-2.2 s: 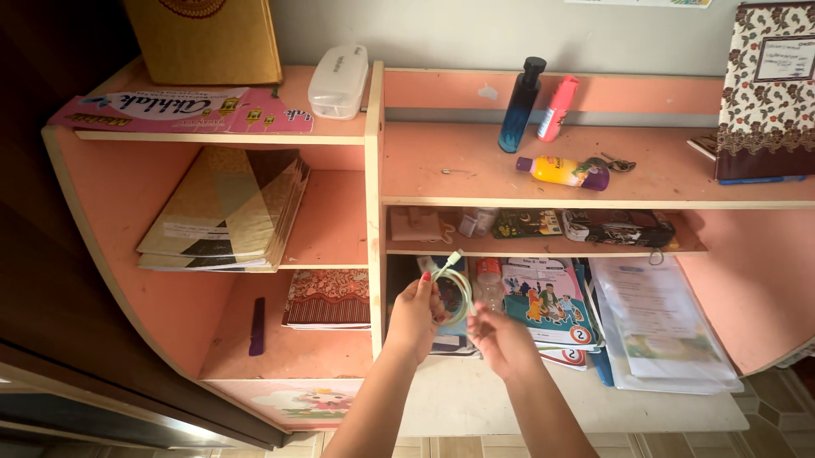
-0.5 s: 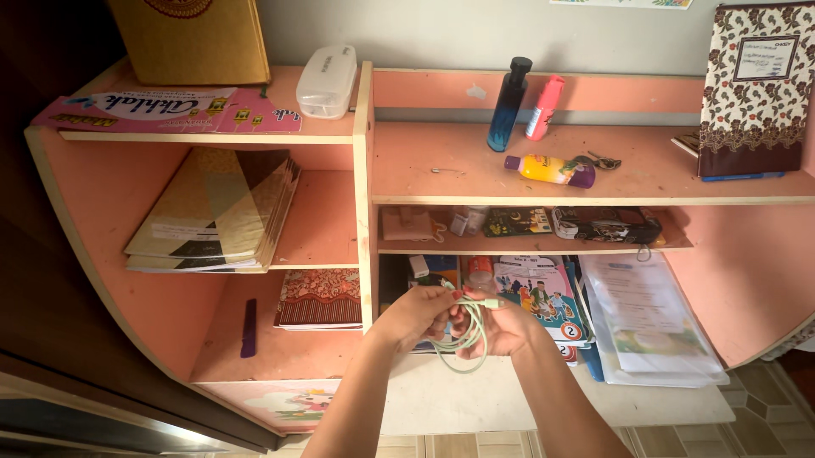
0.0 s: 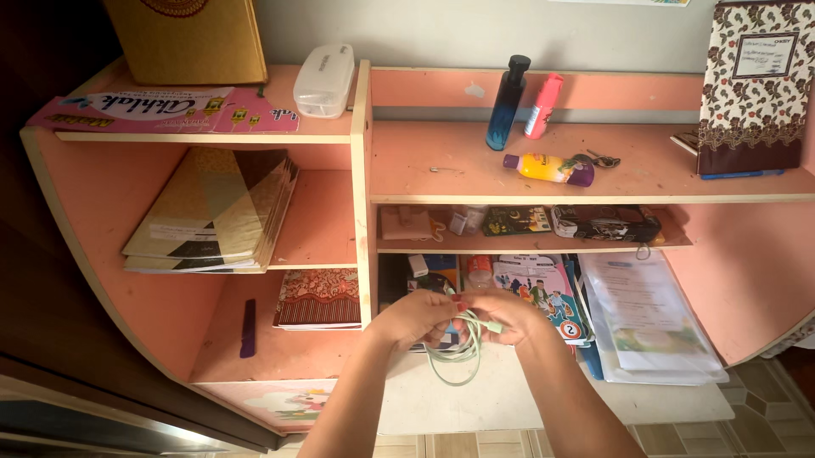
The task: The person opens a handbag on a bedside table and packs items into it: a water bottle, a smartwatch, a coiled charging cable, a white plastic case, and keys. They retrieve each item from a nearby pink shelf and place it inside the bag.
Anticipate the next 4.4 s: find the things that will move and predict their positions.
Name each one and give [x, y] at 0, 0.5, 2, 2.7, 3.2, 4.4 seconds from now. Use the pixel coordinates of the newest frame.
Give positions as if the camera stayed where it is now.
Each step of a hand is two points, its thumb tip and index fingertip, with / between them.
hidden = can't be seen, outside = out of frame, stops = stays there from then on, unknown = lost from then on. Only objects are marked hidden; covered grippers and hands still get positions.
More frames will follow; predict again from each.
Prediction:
pale green charging cable: [455, 346] [458, 346] [451, 307] [412, 312] [190, 446] hidden
left hand: [464, 306]/[457, 326] [459, 316]/[460, 335] [430, 288]/[443, 292] [376, 301]/[393, 297] outside/[162, 430] unknown
right hand: [462, 300]/[454, 304] [463, 299]/[452, 278] [484, 284]/[463, 285] [437, 295]/[418, 281] [217, 397]/[202, 397] unknown

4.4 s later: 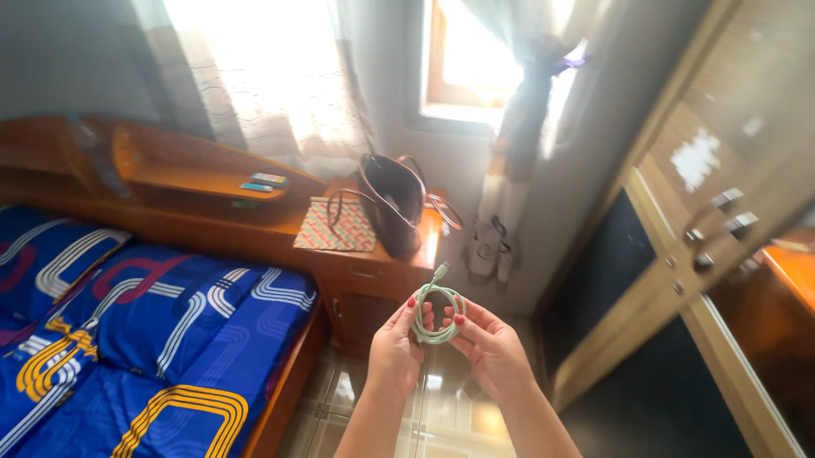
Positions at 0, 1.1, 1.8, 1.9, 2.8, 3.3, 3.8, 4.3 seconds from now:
pale green charging cable: [437, 313] [386, 188] [403, 154] [404, 157] [395, 194] [397, 208] hidden hidden
brown leather handbag: [392, 206] [392, 206] [392, 206] [392, 206] [405, 194] [401, 191] [399, 175] [399, 175]
left hand: [410, 304]/[422, 296] [373, 188]/[380, 184] [373, 160]/[374, 157] [378, 163]/[376, 158] [371, 182]/[371, 168] [376, 180]/[374, 168] [419, 160]/[422, 154] [514, 205]/[523, 202]
right hand: [462, 318]/[453, 301] [384, 195]/[401, 179] [403, 160]/[408, 154] [404, 161]/[409, 156] [396, 203]/[394, 188] [408, 213]/[406, 200] [426, 163]/[429, 158] [523, 211]/[528, 205]

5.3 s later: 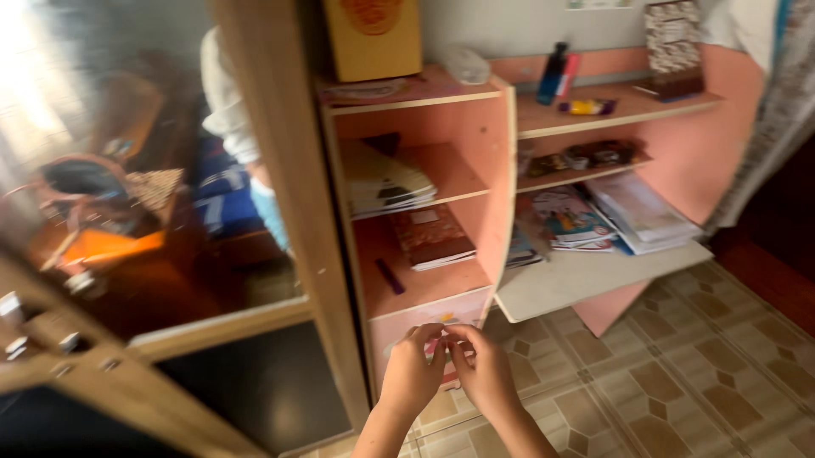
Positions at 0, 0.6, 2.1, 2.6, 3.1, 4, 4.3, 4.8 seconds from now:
white plastic glasses case: [466, 65] [466, 65] [469, 62] [471, 66] [477, 101] [468, 118] [448, 127] [395, 174]
left hand: [440, 345]/[441, 328] [479, 256]/[481, 242] [455, 55]/[457, 59] [444, 66]/[457, 61] [451, 113]/[462, 96] [457, 140]/[451, 123] [434, 151]/[434, 129] [389, 199]/[357, 189]
right hand: [453, 345]/[446, 328] [488, 261]/[487, 248] [459, 86]/[485, 57] [488, 88]/[493, 51] [505, 95]/[502, 84] [506, 73]/[478, 100] [487, 79]/[455, 102] [433, 159]/[416, 156]

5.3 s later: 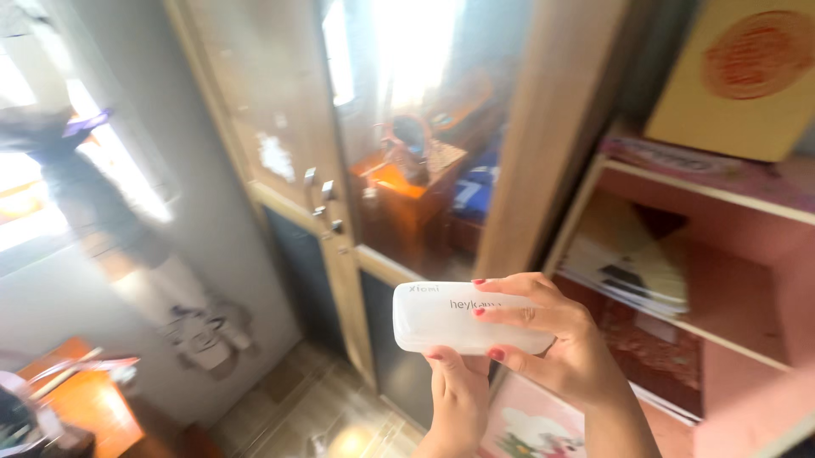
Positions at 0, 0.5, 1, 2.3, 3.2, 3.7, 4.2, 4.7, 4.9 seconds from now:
white plastic glasses case: [471, 318] outside outside outside outside outside outside outside outside
brown leather handbag: [18, 420] [18, 420] [18, 420] outside outside outside outside outside outside
left hand: [427, 348]/[465, 300] outside/[249, 387] outside outside outside outside outside outside [14, 362]/[21, 344]
right hand: [492, 354]/[480, 319] outside/[229, 437] outside/[43, 418] outside outside outside outside outside [45, 361]/[43, 343]

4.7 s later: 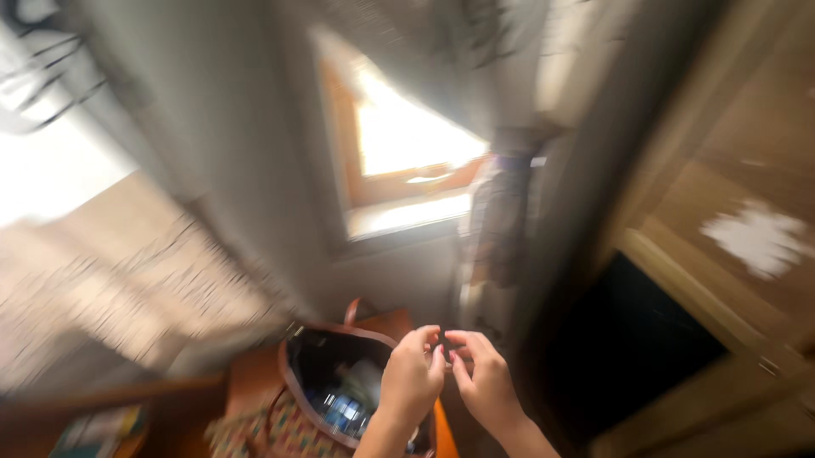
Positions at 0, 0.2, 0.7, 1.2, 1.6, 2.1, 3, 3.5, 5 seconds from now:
left hand: [439, 350]/[436, 331] [505, 375]/[504, 354] outside unknown
right hand: [456, 356]/[448, 335] [518, 385]/[517, 362] outside unknown

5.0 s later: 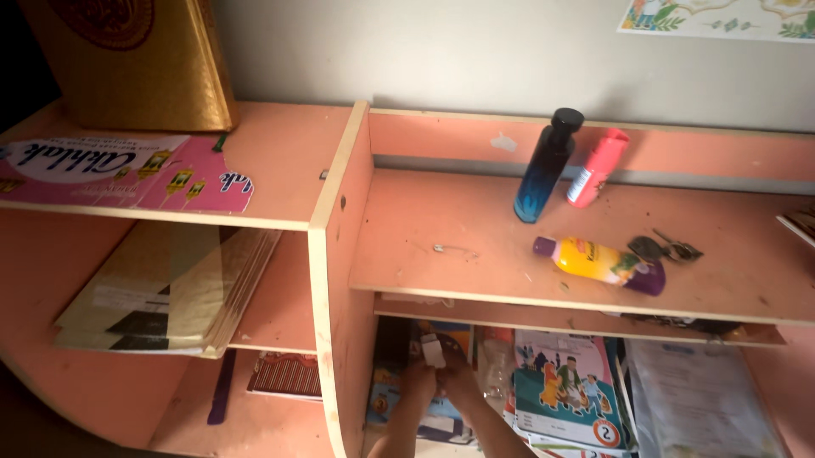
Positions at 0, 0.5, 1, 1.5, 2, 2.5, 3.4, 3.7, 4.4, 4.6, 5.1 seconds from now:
white charger plug: [433, 351] [441, 393] [443, 377] [422, 405] outside outside hidden hidden hidden hidden hidden
left hand: [430, 362]/[435, 349] [439, 388]/[439, 394] [431, 407]/[433, 380] outside/[402, 422] outside unknown
right hand: [439, 375]/[435, 344] [449, 398]/[446, 394] [461, 414]/[458, 377] outside/[428, 408] outside unknown

